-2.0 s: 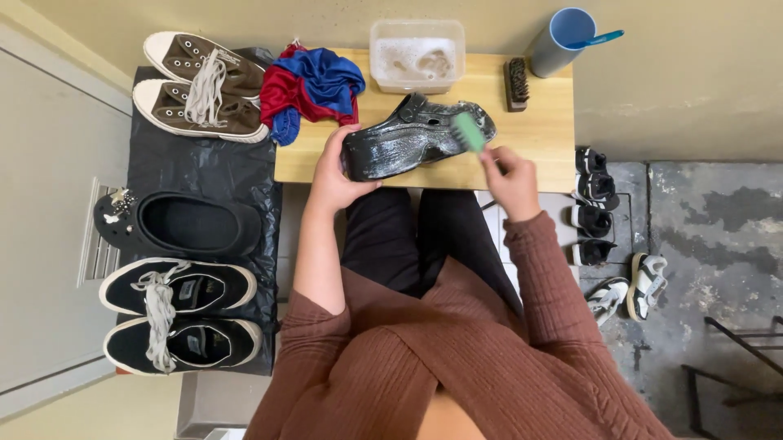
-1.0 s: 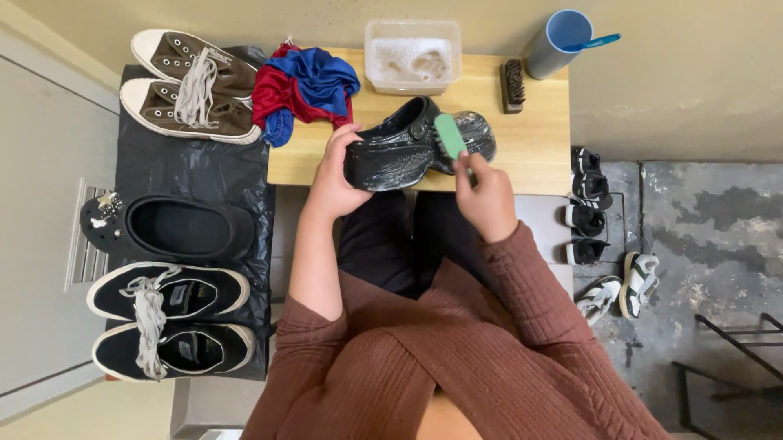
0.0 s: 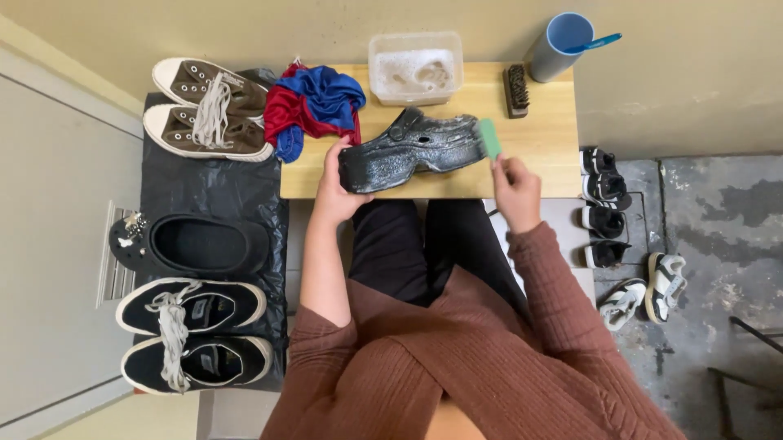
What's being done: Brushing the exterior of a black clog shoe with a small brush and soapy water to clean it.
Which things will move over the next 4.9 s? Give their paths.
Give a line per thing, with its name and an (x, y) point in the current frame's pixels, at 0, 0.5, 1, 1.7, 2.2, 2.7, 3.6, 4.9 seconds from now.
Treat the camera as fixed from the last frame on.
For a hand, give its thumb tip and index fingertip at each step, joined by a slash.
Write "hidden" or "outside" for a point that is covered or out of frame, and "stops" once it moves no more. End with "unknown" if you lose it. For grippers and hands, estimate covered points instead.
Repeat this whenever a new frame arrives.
black platform clog: (412, 149) (413, 154) (411, 147) (406, 140) (418, 146) (428, 162) (421, 153) (427, 153)
small green scrub brush: (489, 139) (475, 142) (418, 172) (491, 134) (504, 137) (498, 144) (440, 69) (470, 99)
left hand: (375, 198)/(348, 140) (373, 199)/(352, 149) (392, 190)/(330, 125) (373, 172)/(340, 133) (390, 177)/(352, 149) (406, 199)/(369, 162) (435, 184)/(396, 127) (400, 161)/(375, 122)
right hand: (497, 164)/(495, 169) (481, 169)/(482, 173) (425, 203)/(428, 205) (502, 157)/(505, 163) (513, 157)/(519, 168) (507, 165)/(505, 170) (449, 80)/(454, 82) (480, 122)/(480, 120)

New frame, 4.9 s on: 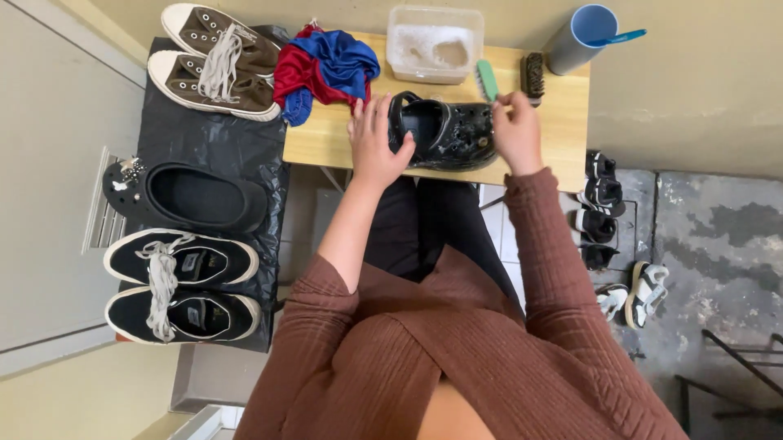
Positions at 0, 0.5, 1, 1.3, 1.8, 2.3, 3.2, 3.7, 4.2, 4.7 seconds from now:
small green scrub brush: (487, 81) (472, 128) (455, 151) (479, 116) (457, 117) (460, 123) (461, 131) (432, 171) (471, 152) (510, 140)
left hand: (410, 137)/(389, 94) (399, 174)/(362, 114) (400, 173)/(376, 114) stops
right hand: (494, 106)/(495, 104) (473, 155)/(474, 152) (454, 181)/(455, 181) (474, 142)/(476, 142) (451, 146)/(453, 147) (453, 151)/(454, 154) (453, 160)/(456, 158) (436, 195)/(438, 189) (473, 176)/(474, 169) (502, 164)/(500, 167)

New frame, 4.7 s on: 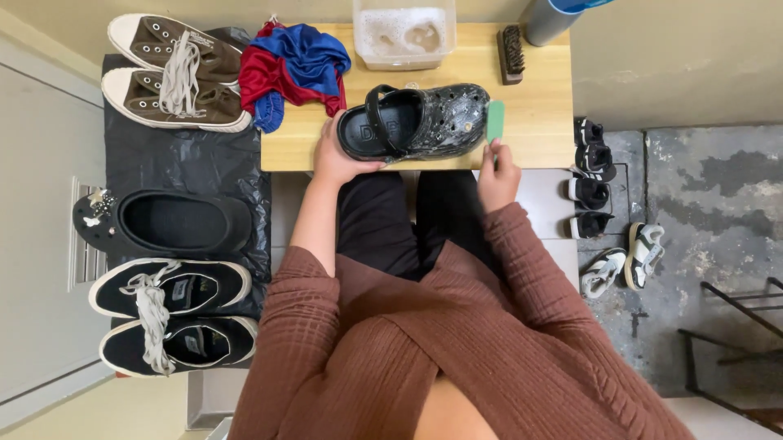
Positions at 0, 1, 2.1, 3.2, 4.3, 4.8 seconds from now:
small green scrub brush: (494, 122) (484, 77) (434, 102) (426, 162) (407, 157) (413, 137)
left hand: (385, 169)/(352, 111) (387, 172)/(351, 111) (383, 173)/(352, 116) (382, 172)/(346, 109) (398, 96)/(401, 102) (376, 84)/(391, 97)
right hand: (488, 149)/(487, 151) (482, 97)/(484, 97) (439, 128)/(438, 126) (432, 191)/(434, 189) (441, 165)/(429, 155) (441, 148)/(440, 143)

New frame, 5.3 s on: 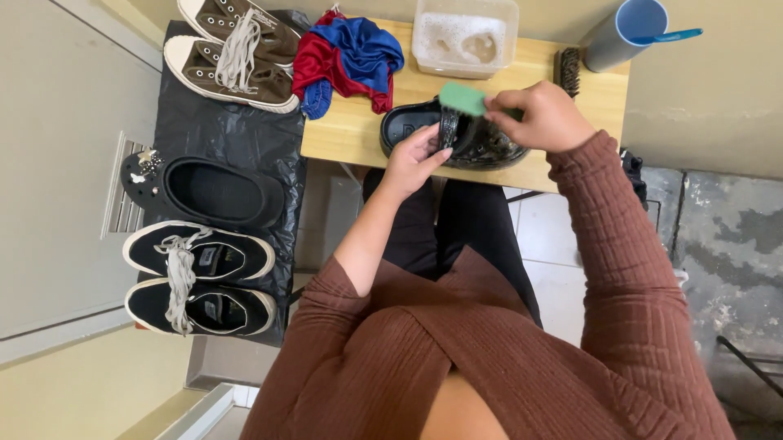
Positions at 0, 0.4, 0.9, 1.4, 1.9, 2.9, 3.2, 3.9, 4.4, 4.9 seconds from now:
small green scrub brush: (464, 99) (459, 108) (453, 111) (443, 117) (453, 107) (500, 106) (485, 139) (485, 121) (476, 155) (503, 143)
left hand: (452, 154)/(446, 121) (445, 156)/(439, 131) (444, 157)/(428, 164) (442, 155)/(421, 165) (444, 151)/(422, 160) (440, 144)/(436, 152) (449, 142)/(447, 140) (452, 135)/(451, 132) (453, 136)/(448, 133) (451, 137)/(450, 139)
right hand: (485, 117)/(487, 115) (485, 125)/(485, 125) (478, 110)/(479, 113) (467, 121)/(470, 123) (472, 122)/(478, 122) (496, 132)/(500, 133) (478, 166)/(483, 169) (476, 152)/(477, 154) (470, 184)/(471, 186) (505, 169)/(502, 168)

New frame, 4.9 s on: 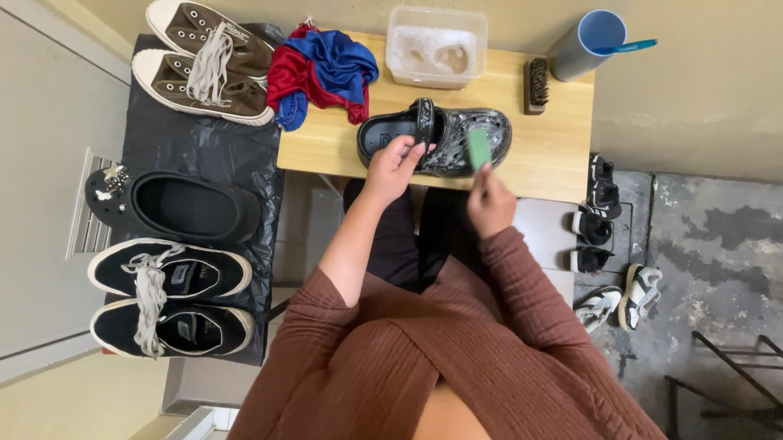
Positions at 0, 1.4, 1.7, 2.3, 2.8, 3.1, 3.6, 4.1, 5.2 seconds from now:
small green scrub brush: (478, 149) (513, 156) (519, 143) (486, 175) (486, 175) (496, 158) (464, 153) (483, 117) (494, 104)
right hand: (482, 174)/(478, 174) (498, 170)/(501, 172) (504, 162)/(506, 167) (470, 193)/(475, 195) (474, 195)/(477, 198) (480, 178)/(484, 182) (454, 182)/(462, 173) (489, 141)/(487, 132) (501, 126)/(498, 122)

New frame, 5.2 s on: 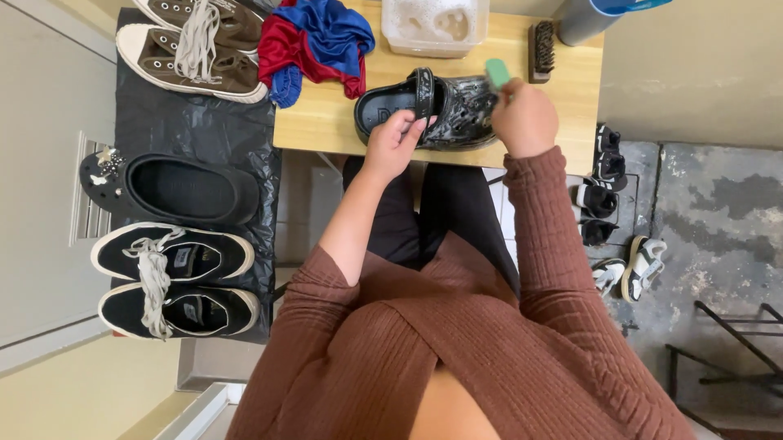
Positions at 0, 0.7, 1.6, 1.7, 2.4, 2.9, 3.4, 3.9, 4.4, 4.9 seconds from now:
small green scrub brush: (497, 75) (482, 121) (449, 134) (446, 137) (444, 151) (499, 136) (479, 149) (469, 147) (500, 111) (512, 124)
left hand: (423, 124)/(418, 129) (427, 122)/(422, 125) (425, 123)/(421, 127) (419, 123)/(415, 126) (426, 123)/(421, 128) (428, 122)/(422, 126) (424, 120)/(420, 127) (430, 121)/(424, 125) (431, 122)/(424, 124) (437, 133)/(433, 121)
right hand: (504, 98)/(500, 94) (478, 150)/(477, 146) (446, 160)/(447, 165) (448, 159)/(448, 167) (450, 171)/(450, 174) (491, 159)/(488, 166) (480, 170)/(481, 168) (478, 166)/(475, 167) (496, 141)/(496, 146) (509, 145)/(508, 148)

